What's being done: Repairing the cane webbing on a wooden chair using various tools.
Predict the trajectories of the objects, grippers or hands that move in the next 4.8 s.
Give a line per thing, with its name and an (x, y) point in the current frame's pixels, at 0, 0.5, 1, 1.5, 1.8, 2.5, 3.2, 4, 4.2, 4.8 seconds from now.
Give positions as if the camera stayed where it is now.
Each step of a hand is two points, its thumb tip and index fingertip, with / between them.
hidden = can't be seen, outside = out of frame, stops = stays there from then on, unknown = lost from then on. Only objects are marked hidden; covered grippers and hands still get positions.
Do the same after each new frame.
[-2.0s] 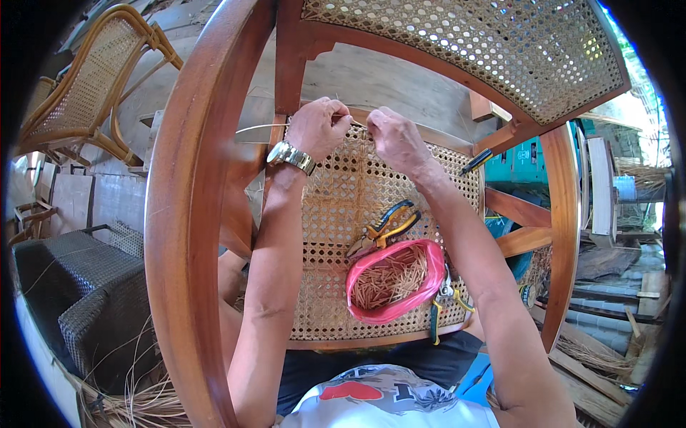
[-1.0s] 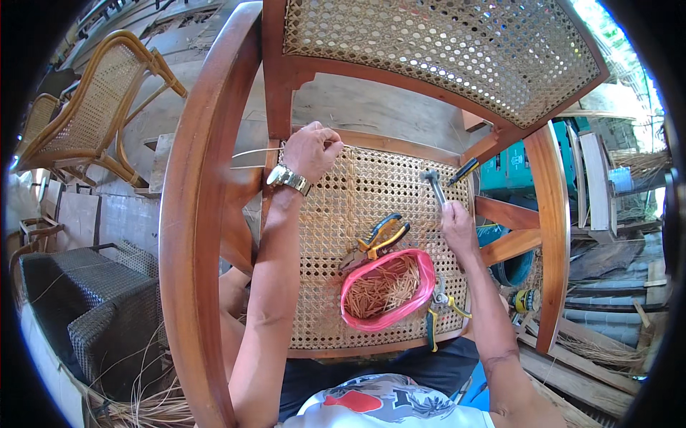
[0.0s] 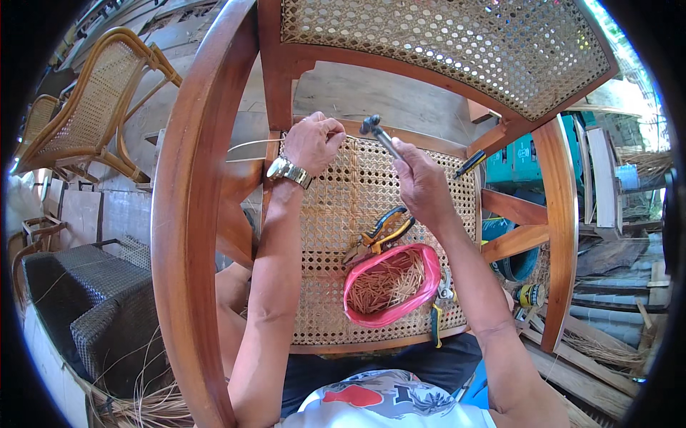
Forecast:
small metal hammer: (394, 152) (393, 149) (395, 147) (424, 178) (433, 209) (436, 214) stops
left hand: (342, 135)/(339, 135) (344, 130)/(338, 130) (345, 126)/(337, 126) (361, 134)/(347, 119) (357, 137)/(346, 118) (342, 147)/(325, 124) (300, 336)/(308, 336) outside/(487, 414) (470, 406)/(481, 382) (396, 348)/(397, 348)
right hand: (397, 165)/(394, 144) (394, 164)/(394, 142) (398, 158)/(394, 139) (422, 184)/(425, 174) (440, 214)/(443, 202) (525, 131)/(551, 123) (520, 143)/(530, 127) (510, 158)/(513, 149) (514, 156)/(513, 149) (511, 159)/(507, 151)

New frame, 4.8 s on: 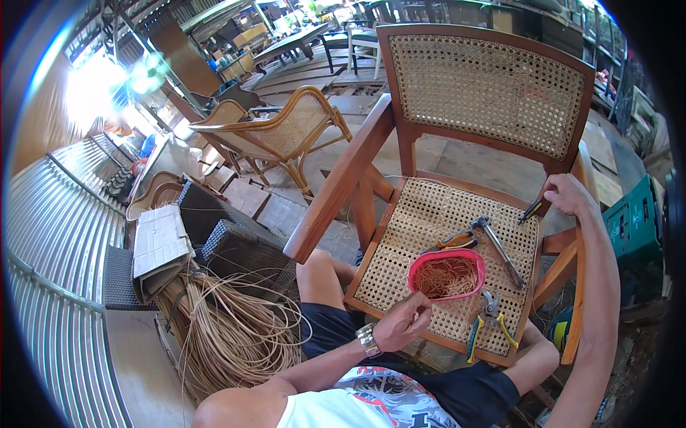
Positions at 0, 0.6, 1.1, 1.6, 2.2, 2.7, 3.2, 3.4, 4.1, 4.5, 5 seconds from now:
pink oval container of pegs: (446, 275) (446, 275) (446, 275) (453, 279) (457, 287) stops
thin cane strand: (393, 177) (393, 177) (393, 177) (393, 177) (393, 177) (411, 170) (411, 167) (439, 172) (470, 174) (467, 154) (441, 170)
left hand: (429, 317)/(429, 315) (419, 303)/(423, 301) (370, 262)/(374, 262) (424, 261)/(421, 250) (404, 212)/(403, 207) (409, 165)/(412, 171) (422, 164)/(423, 169) (439, 156)/(439, 159) (514, 183)/(511, 182) (517, 185)/(516, 185) (500, 173)/(496, 173)

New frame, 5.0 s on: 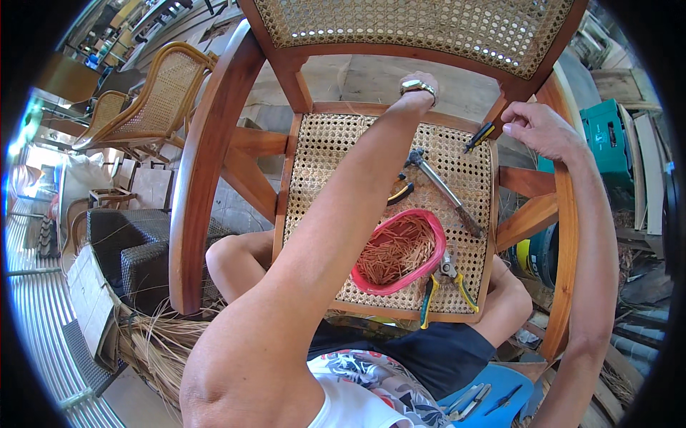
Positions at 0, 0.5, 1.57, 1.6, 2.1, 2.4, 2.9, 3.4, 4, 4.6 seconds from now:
wooden armchair with cane webbing: (391, 160) (391, 160) (398, 175) (397, 173) (390, 173) (396, 169) stops
thin cane strand: (348, 91) (357, 90) (357, 90) (357, 90) (357, 90) (357, 90) (357, 90) (357, 90) (357, 90) (367, 89)
left hand: (428, 85)/(422, 84) (430, 129)/(418, 112) (154, 241)/(189, 207) (156, 238)/(195, 207) (177, 294)/(185, 253) (296, 343)/(278, 292) (348, 147)/(325, 126) (334, 136)/(337, 116) (358, 104)/(345, 96) (365, 89)/(339, 93)
right hand: (510, 130)/(510, 124) (506, 124)/(509, 121) (557, 322)/(582, 296) (560, 316)/(583, 294) (576, 300)/(586, 294) (575, 300)/(582, 292) (562, 297)/(590, 262) (564, 293)/(583, 263) (585, 291)/(598, 270) (501, 332)/(498, 335)

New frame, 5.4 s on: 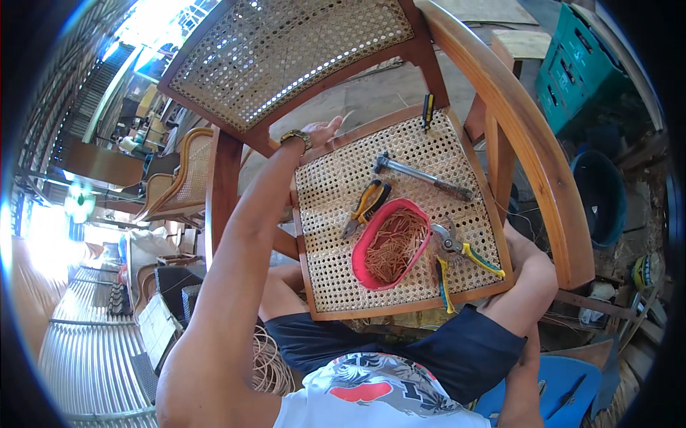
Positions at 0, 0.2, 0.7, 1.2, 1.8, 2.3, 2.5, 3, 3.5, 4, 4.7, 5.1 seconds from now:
red glue squeeze bottle: (563, 340) (566, 346) (576, 361) (456, 205) (372, 98) (368, 113) (365, 112) (352, 115) (353, 115) (353, 112) stops
left hand: (344, 119)/(337, 130) (343, 130)/(334, 124) (290, 120)/(294, 111) (241, 87)/(204, 69) (210, 91)/(224, 104) unknown
right hand: (532, 296)/(540, 298) (536, 299)/(544, 301) (571, 372)/(568, 354) (422, 234)/(429, 202) (336, 112)/(346, 107) (334, 134)/(341, 123) (333, 136)/(339, 125) (326, 142)/(331, 132) (326, 140)/(332, 128) (326, 137)/(333, 124) (332, 134)/(337, 121) (331, 133)/(334, 115)

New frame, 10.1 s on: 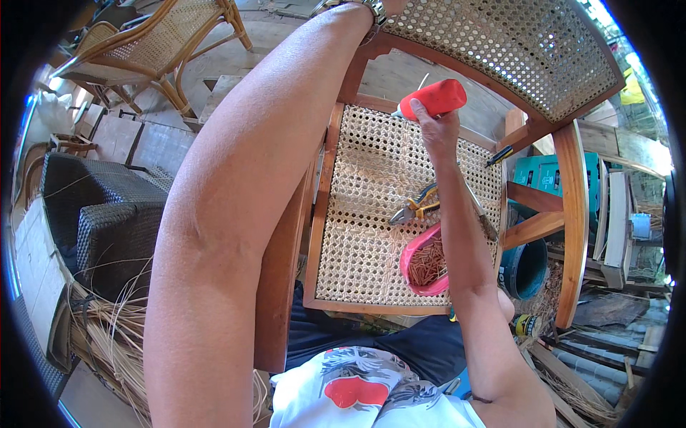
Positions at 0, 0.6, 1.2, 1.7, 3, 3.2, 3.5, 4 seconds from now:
red glue squeeze bottle: (432, 100) (420, 90) (438, 107) (426, 98) (434, 109) (428, 102) (422, 98) (404, 87)
right hand: (414, 100)/(426, 93) (403, 99)/(423, 84) (429, 100)/(436, 97) (409, 97)/(424, 86) (423, 103)/(432, 100) (413, 99)/(425, 93) (404, 96)/(419, 87) (387, 96)/(406, 81)

